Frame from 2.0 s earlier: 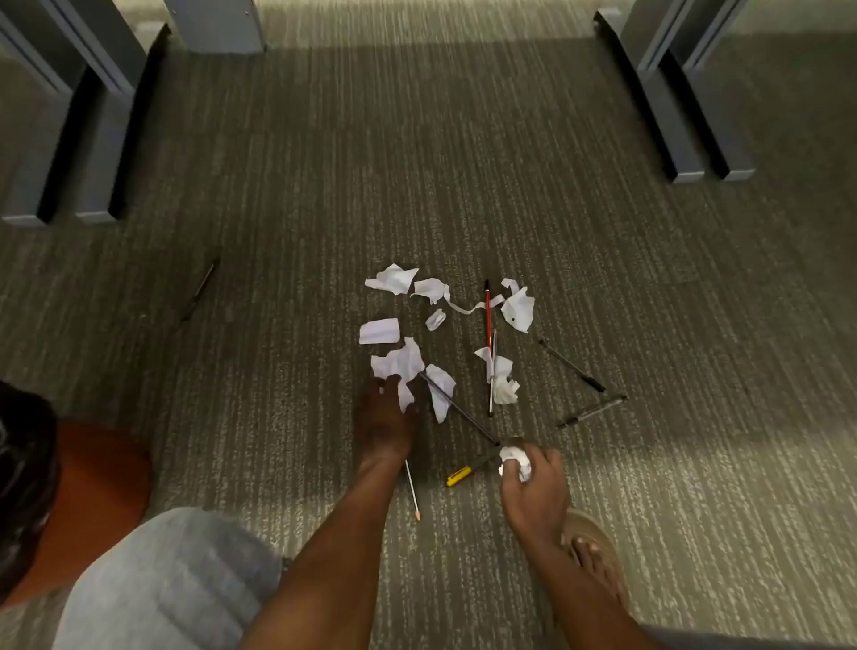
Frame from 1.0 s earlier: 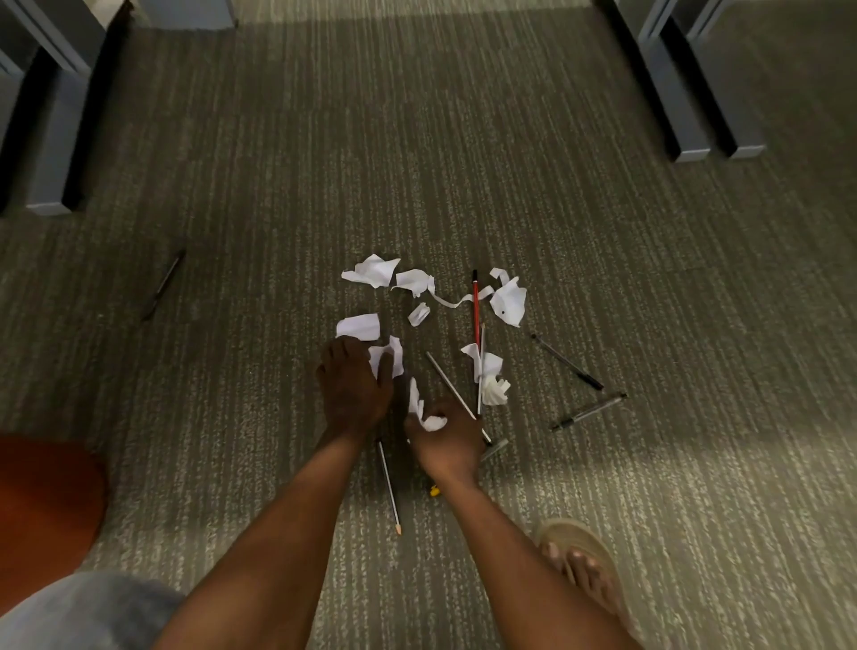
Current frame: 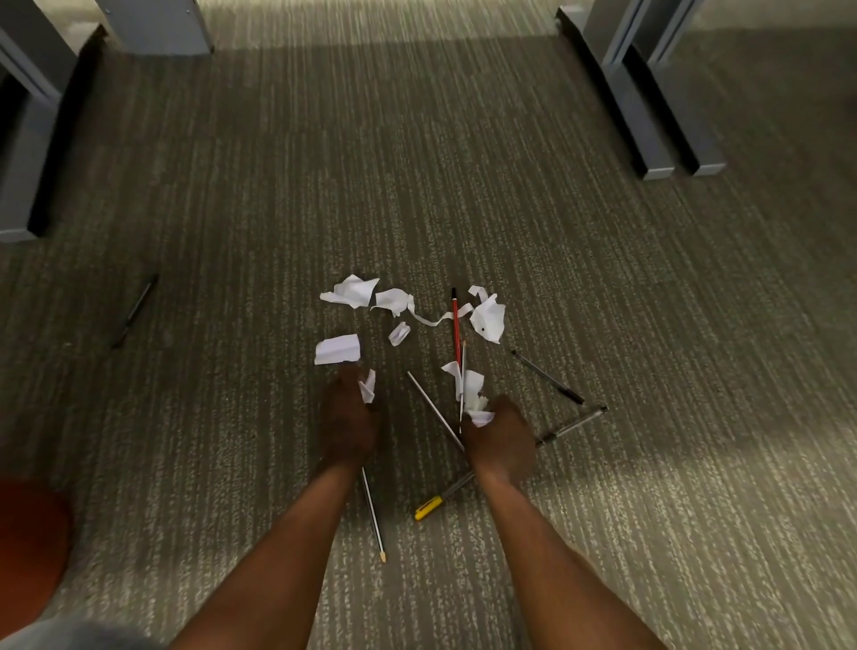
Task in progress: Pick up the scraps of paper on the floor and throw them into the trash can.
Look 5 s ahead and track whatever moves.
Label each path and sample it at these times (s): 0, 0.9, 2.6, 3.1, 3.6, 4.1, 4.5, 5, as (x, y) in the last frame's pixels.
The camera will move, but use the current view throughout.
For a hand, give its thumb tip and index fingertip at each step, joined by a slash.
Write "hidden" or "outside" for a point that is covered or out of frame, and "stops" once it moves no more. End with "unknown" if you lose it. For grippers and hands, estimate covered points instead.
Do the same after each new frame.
crumpled white paper ball: (482, 418) (504, 391) (402, 375) (186, 369) outside outside hidden hidden
large white paper scrap: (367, 387) (435, 372) (373, 342) (70, 343) outside hidden hidden hidden
crumpled white paper scrap: (470, 389) (472, 385) (390, 358) (115, 352) outside hidden hidden hidden
wide white paper scrap: (489, 319) (489, 319) (386, 333) (102, 312) outside hidden hidden hidden
left hand: (376, 405)/(361, 378) (459, 373)/(452, 376) (354, 319)/(365, 325) (22, 297)/(112, 307) outside outside outside (250, 368)/(219, 329)
right hand: (460, 412)/(483, 418) (481, 386)/(494, 393) (404, 317)/(384, 322) (142, 291)/(81, 314) outside outside outside (293, 360)/(285, 351)

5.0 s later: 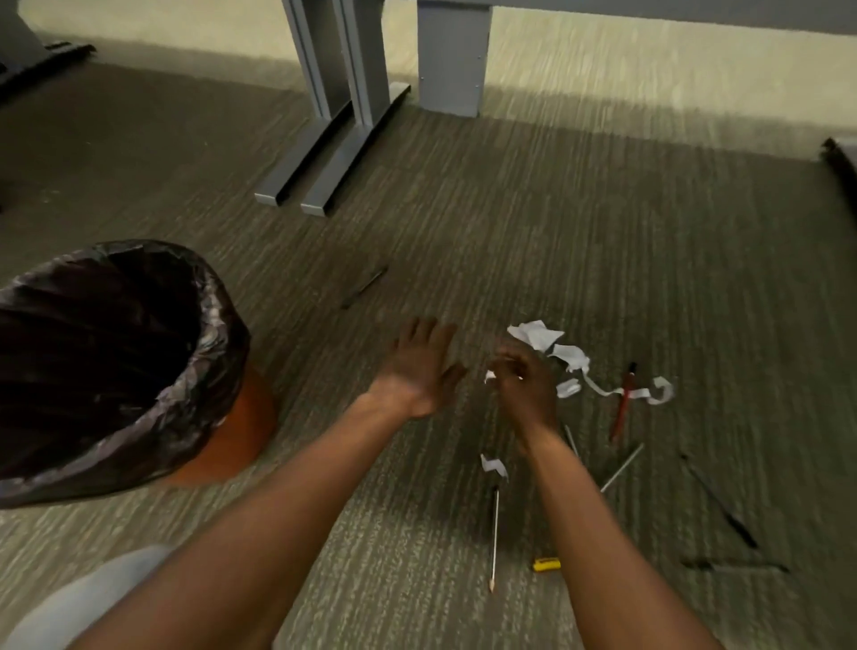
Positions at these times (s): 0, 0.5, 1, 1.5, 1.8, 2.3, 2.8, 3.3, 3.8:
tiny white paper scrap: (493, 465) (492, 463) (513, 409) hidden hidden hidden hidden hidden hidden
rectangular white paper scrap: (491, 377) (491, 377) (491, 377) (500, 382) (521, 350) (521, 348) (545, 421) (606, 440) (615, 396)
pointed white paper scrap: (536, 335) (536, 335) (536, 335) (536, 335) (536, 335) (511, 336) (540, 425) (601, 442) (613, 397)
torn white paper scrap: (570, 357) (570, 357) (570, 357) (570, 357) (570, 357) (570, 357) (570, 357) (574, 356) (563, 386)
left hand: (465, 362)/(449, 323) (458, 451)/(442, 411) (455, 454)/(442, 417) (456, 456)/(441, 415) (455, 457)/(440, 415) (456, 456)/(442, 416) (483, 428)/(461, 406) (574, 391)/(578, 353) (561, 390)/(561, 369)
right hand: (495, 370)/(489, 360) (481, 462)/(487, 441) (516, 406)/(510, 400) (493, 387)/(500, 379) (512, 351)/(516, 338) (510, 341)/(510, 347) (549, 405)/(550, 399) (617, 431)/(616, 423) (615, 398)/(623, 381)

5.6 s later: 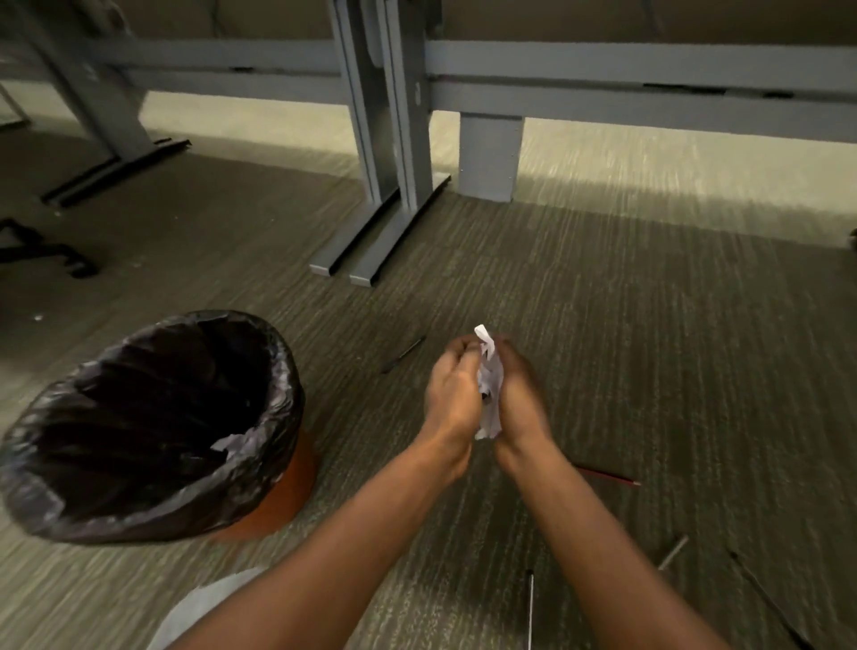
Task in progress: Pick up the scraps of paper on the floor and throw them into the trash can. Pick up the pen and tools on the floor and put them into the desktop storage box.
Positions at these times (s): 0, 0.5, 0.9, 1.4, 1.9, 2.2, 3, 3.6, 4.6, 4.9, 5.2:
rectangular white paper scrap: (489, 389) (259, 350) (229, 439) hidden hidden hidden hidden hidden hidden hidden hidden
pointed white paper scrap: (489, 389) (258, 350) (229, 439) hidden hidden hidden hidden hidden hidden hidden hidden
torn white paper scrap: (489, 389) (258, 350) (206, 459) hidden hidden hidden hidden hidden hidden hidden hidden
thin curly paper strip: (483, 338) (229, 277) hidden hidden hidden hidden hidden hidden hidden hidden hidden
pen with yellow cap: outside outside outside outside outside outside outside (619, 622) (817, 630) (835, 624) outside
black capped pen: (770, 599) (770, 599) (770, 599) (770, 599) (770, 599) (770, 599) (770, 599) (770, 599) (770, 589) (791, 623) outside
left hand: (478, 352)/(501, 347) (247, 299)/(261, 304) (153, 350)/(181, 374) (264, 293)/(273, 306) (495, 382)/(477, 373) (514, 453)/(492, 432) (508, 517)/(493, 483) stops
right hand: (490, 337)/(466, 350) (254, 286)/(241, 307) (216, 320)/(222, 343) (363, 337)/(334, 344) (539, 407)/(516, 403) (589, 468)/(572, 463) outside/(617, 624) (637, 638)/(628, 624) (788, 619)/(783, 619) (820, 610)/(798, 621) outside

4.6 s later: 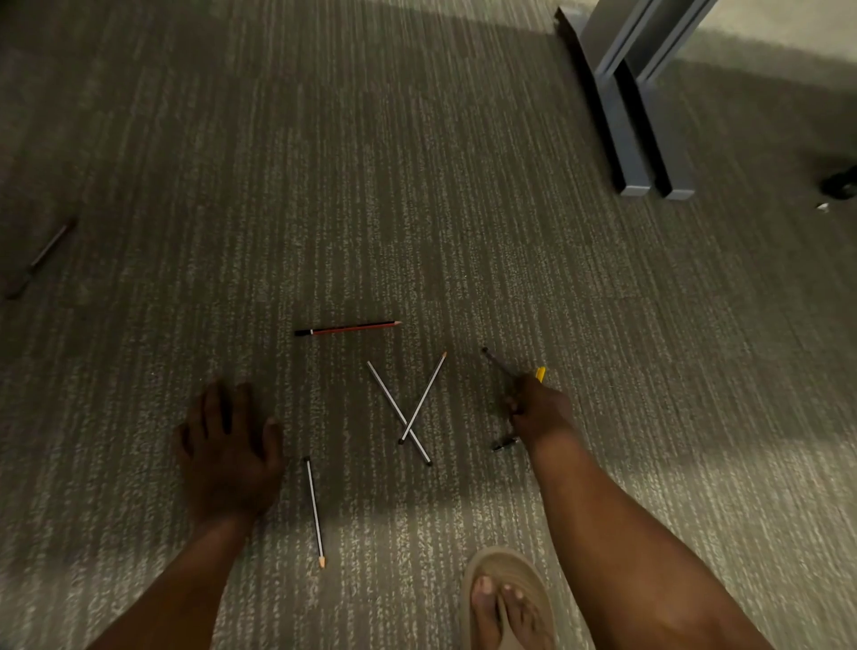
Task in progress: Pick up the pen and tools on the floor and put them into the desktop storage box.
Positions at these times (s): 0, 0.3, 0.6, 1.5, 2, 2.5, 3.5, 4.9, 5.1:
pen with yellow cap: (537, 381) (547, 370) (566, 396) (426, 373) (222, 331) (52, 262) (21, 329) hidden hidden
black capped pen: (506, 369) (520, 388) (556, 402) (442, 374) (247, 333) (81, 269) (47, 327) hidden hidden
clear pen with black cap: (510, 440) (510, 440) (523, 436) (431, 393) (238, 370) (74, 273) (48, 334) hidden hidden
dark ballpoint pen: (41, 257) (41, 257) (41, 257) (41, 257) (41, 257) (41, 257) (130, 365) hidden hidden
left hand: (269, 423)/(240, 388) (269, 423)/(239, 390) (269, 423)/(239, 391) (269, 422)/(240, 386) (248, 429)/(203, 392) (247, 425)/(206, 391) (246, 421)/(201, 389) unknown
right hand: (518, 386)/(515, 388) (536, 370)/(523, 385) (549, 404)/(548, 403) (423, 373)/(419, 377) (227, 342)/(223, 341) (81, 292)/(93, 284) (53, 343)/(68, 347) unknown

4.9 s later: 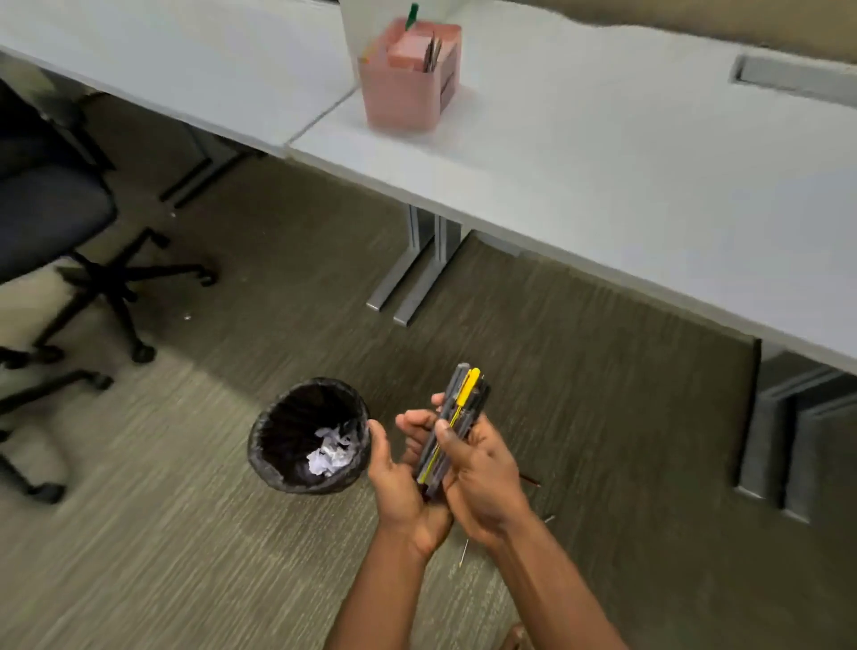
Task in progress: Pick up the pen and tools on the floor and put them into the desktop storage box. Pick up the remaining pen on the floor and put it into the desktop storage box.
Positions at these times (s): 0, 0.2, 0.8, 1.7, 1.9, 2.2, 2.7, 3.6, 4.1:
pen with yellow cap: (451, 422) (482, 362) (460, 220) outside outside (384, 23) (382, 32) (377, 49) (377, 49)
black capped pen: (459, 432) (491, 375) (465, 236) outside (390, 6) (389, 36) (388, 40) (388, 47) (388, 47)
clear pen with black cap: (443, 422) (467, 364) (449, 236) outside (393, 19) (391, 48) hidden hidden hidden
dark ballpoint pen: (446, 426) (469, 369) (449, 249) (411, 17) (402, 38) (399, 63) hidden hidden hidden
left hand: (386, 412)/(435, 416) (427, 373)/(473, 366) (424, 296)/(444, 318) (371, 68)/(370, 77) (389, 119)/(376, 113) (399, 140)/(386, 125) (399, 142)/(387, 131) (384, 104)/(365, 91) outside
right hand: (436, 426)/(430, 403) (461, 365)/(452, 339) (452, 208)/(454, 202) outside (405, 4)/outside (398, 40)/(392, 34) (378, 64)/(384, 55) outside outside

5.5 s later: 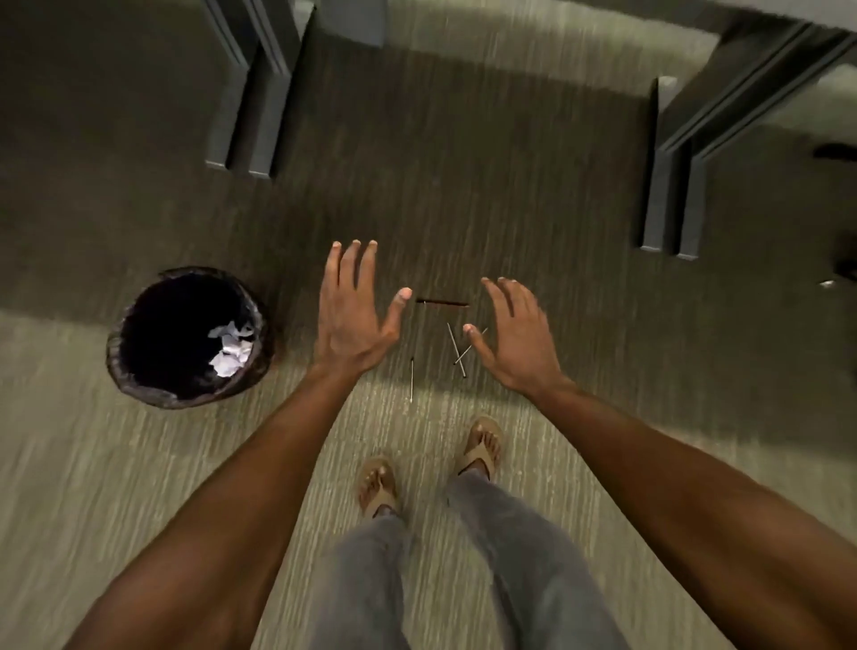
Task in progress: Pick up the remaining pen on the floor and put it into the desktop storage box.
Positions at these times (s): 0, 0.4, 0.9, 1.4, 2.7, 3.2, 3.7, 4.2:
silver striped pencil: (470, 346) (470, 346) (470, 346) (465, 352) (412, 378) (411, 374) (449, 344) (448, 345)
silver striped pencil: (457, 350) (457, 350) (457, 350) (457, 350) (415, 386) (414, 381) (455, 347) (453, 348)
silver striped pencil: (411, 379) (411, 379) (411, 379) (411, 379) (411, 379) (412, 381) (447, 343) (449, 347)
left hand: (404, 286)/(366, 243) (414, 330)/(390, 309) (413, 323)/(395, 304) (404, 325)/(389, 306) stops
right hand: (471, 323)/(492, 280) (482, 330)/(495, 320) (469, 336)/(483, 345) (466, 347)/(469, 348) (414, 378)/(414, 376) (409, 374)/(411, 373) (452, 341)/(452, 341) (450, 349)/(444, 349)

